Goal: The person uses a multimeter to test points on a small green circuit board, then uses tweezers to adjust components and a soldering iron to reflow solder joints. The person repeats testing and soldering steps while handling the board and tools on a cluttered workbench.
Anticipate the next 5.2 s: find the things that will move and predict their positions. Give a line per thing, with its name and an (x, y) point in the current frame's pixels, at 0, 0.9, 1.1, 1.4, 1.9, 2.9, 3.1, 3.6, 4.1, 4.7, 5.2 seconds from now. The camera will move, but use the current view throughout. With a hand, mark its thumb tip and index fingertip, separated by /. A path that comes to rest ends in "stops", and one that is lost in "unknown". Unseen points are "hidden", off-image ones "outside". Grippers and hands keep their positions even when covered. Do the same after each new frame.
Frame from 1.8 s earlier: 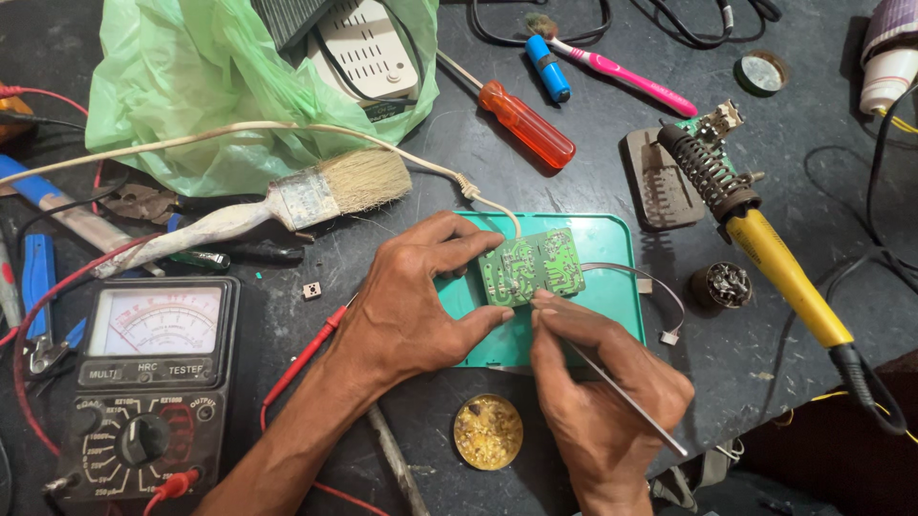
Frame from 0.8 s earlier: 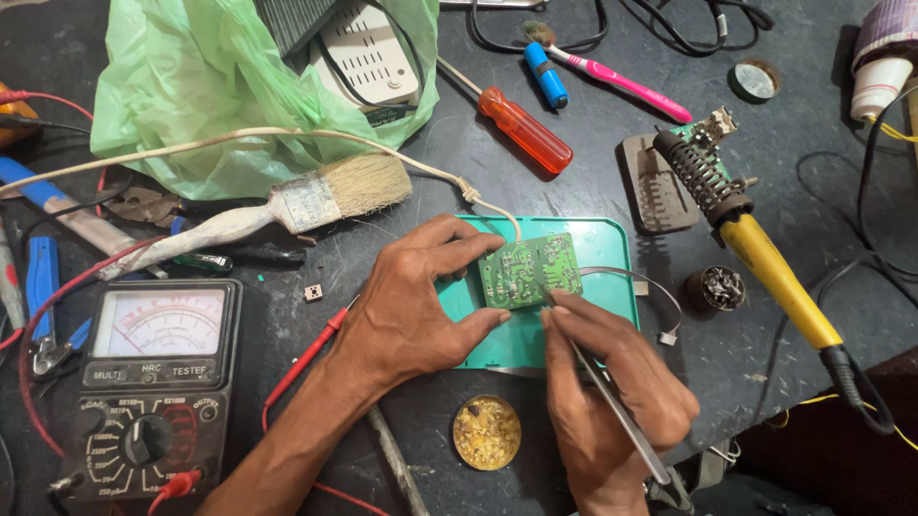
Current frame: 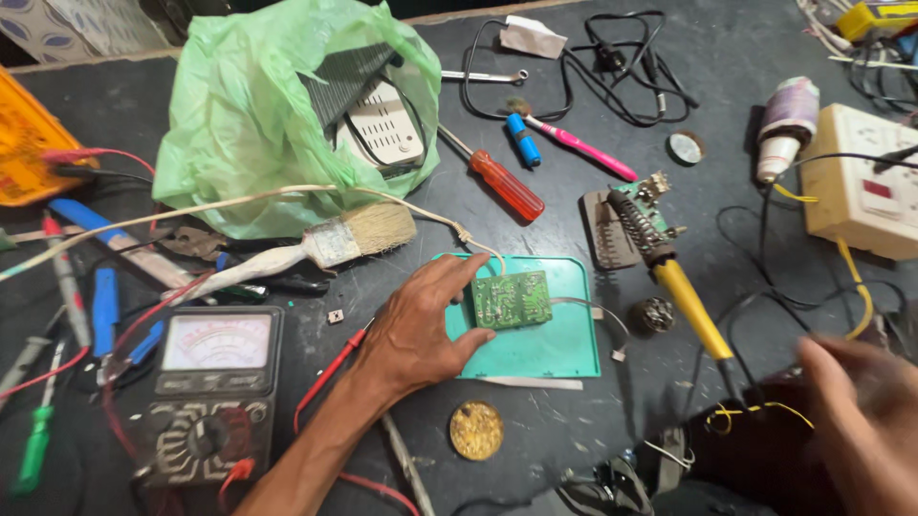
yellow-handled soldering iron: (688, 304) (688, 304) (736, 316) outside outside outside (862, 429) (711, 309) (682, 330) stops
left hand: (487, 338)/(486, 253) (476, 349)/(474, 286) (478, 345)/(478, 283) (480, 337)/(479, 276) (483, 339)/(479, 277) (475, 346)/(472, 284) (480, 346)/(478, 284) (484, 342)/(481, 279) (483, 340)/(480, 278) (484, 338)/(478, 276) (476, 343)/(472, 279)
right hand: (804, 358)/(811, 350) (694, 331)/(671, 318) (741, 309)/(731, 289) outside/(754, 494) outside/(631, 511) (778, 500)/(761, 468) (885, 416)/(862, 391) (715, 297)/(681, 282) outside outside outside

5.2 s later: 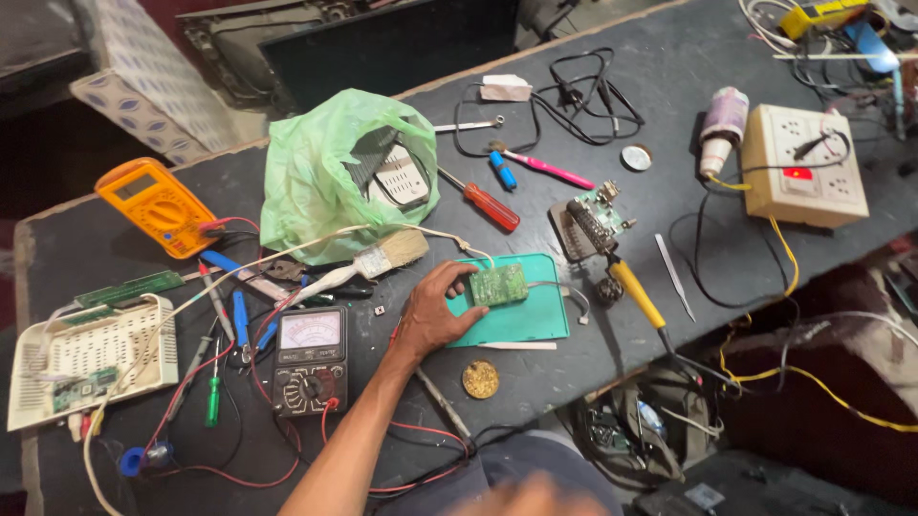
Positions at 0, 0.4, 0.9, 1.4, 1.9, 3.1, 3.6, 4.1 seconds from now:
red multimeter probe: (396, 328) (396, 328) (397, 330) (398, 332) (299, 298) (433, 300) (442, 301) (442, 304)
grey multimeter probe: (442, 403) (442, 403) (421, 381) (436, 364) (704, 297) (544, 335) stops
left hand: (483, 311)/(476, 269) (480, 315)/(474, 270) (429, 297)/(413, 246) (388, 377)/(386, 350) (295, 348)/(309, 305) (461, 297)/(462, 288) stops

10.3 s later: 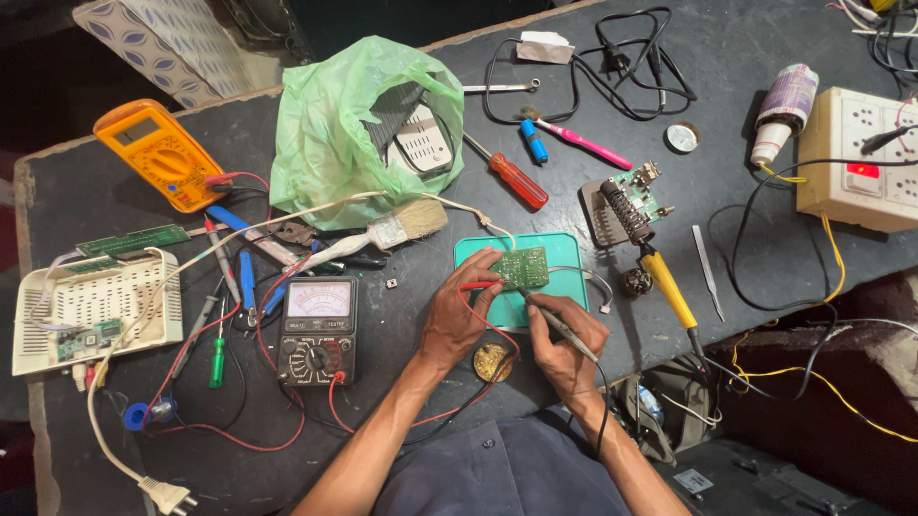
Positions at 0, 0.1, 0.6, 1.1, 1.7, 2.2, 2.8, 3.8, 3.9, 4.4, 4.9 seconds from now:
small green circuit board: (522, 269) (521, 270) (522, 269) (522, 269) (523, 268) (516, 269) (523, 265) (510, 236) (512, 235) (522, 233) (543, 246)
red multimeter probe: (478, 285) (477, 285) (478, 285) (477, 285) (477, 284) (472, 291) (486, 284) (455, 267) (456, 266) (463, 272) (477, 264)
grey multimeter probe: (564, 330) (563, 330) (564, 329) (563, 329) (563, 329) (578, 322) (590, 324) (621, 347) (612, 350) (582, 330) (601, 318)
left hand: (503, 286)/(499, 276) (503, 286)/(499, 276) (503, 286)/(499, 276) (502, 285)/(499, 275) (503, 284)/(499, 274) (475, 290)/(479, 277) (511, 295)/(500, 251) (473, 237)/(503, 273) (472, 238)/(510, 271) (487, 239)/(494, 276) (536, 282)/(518, 252)
right hand: (534, 306)/(535, 298) (534, 307)/(534, 297) (534, 305)/(535, 298) (534, 306)/(535, 298) (534, 305)/(534, 297) (556, 296)/(555, 281) (568, 296)/(568, 283) (594, 315)/(591, 301) (583, 316)/(583, 303) (550, 303)/(541, 289) (577, 301)/(558, 287)

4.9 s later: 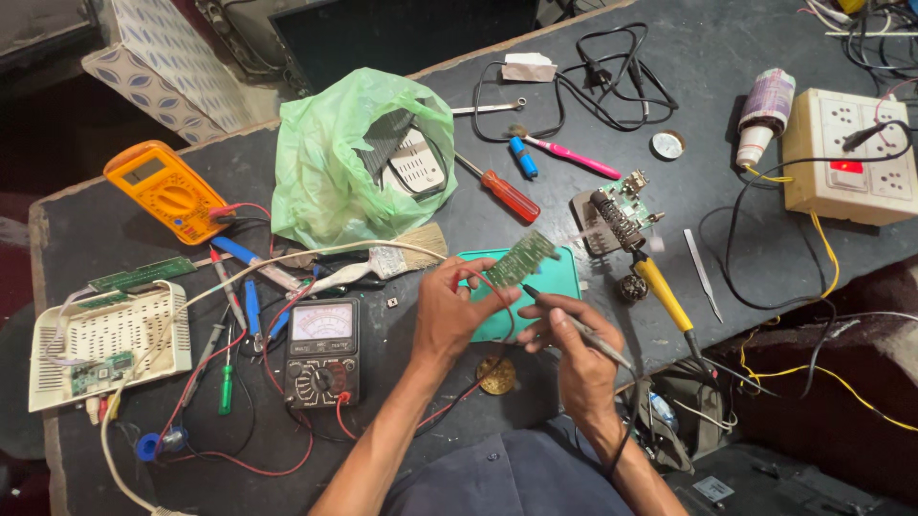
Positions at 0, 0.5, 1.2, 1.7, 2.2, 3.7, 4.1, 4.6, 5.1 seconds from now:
small green circuit board: (519, 261) (522, 269) (514, 276) stops
red multimeter probe: (458, 281) (474, 296) (477, 289) (449, 304) (453, 303) (469, 288) stops
grey multimeter probe: (581, 328) (587, 332) (574, 337) (565, 344) stops
left hand: (515, 296)/(497, 267) (519, 301)/(498, 255) (503, 303)/(491, 259) (459, 292)/(450, 255) (482, 298)/(477, 286) (495, 295)/(489, 284) stops
right hand: (556, 313)/(539, 299) (568, 320)/(551, 309) (549, 317)/(538, 311) (540, 324)/(535, 312) (534, 323)/(528, 310) (529, 321)/(522, 307) stops

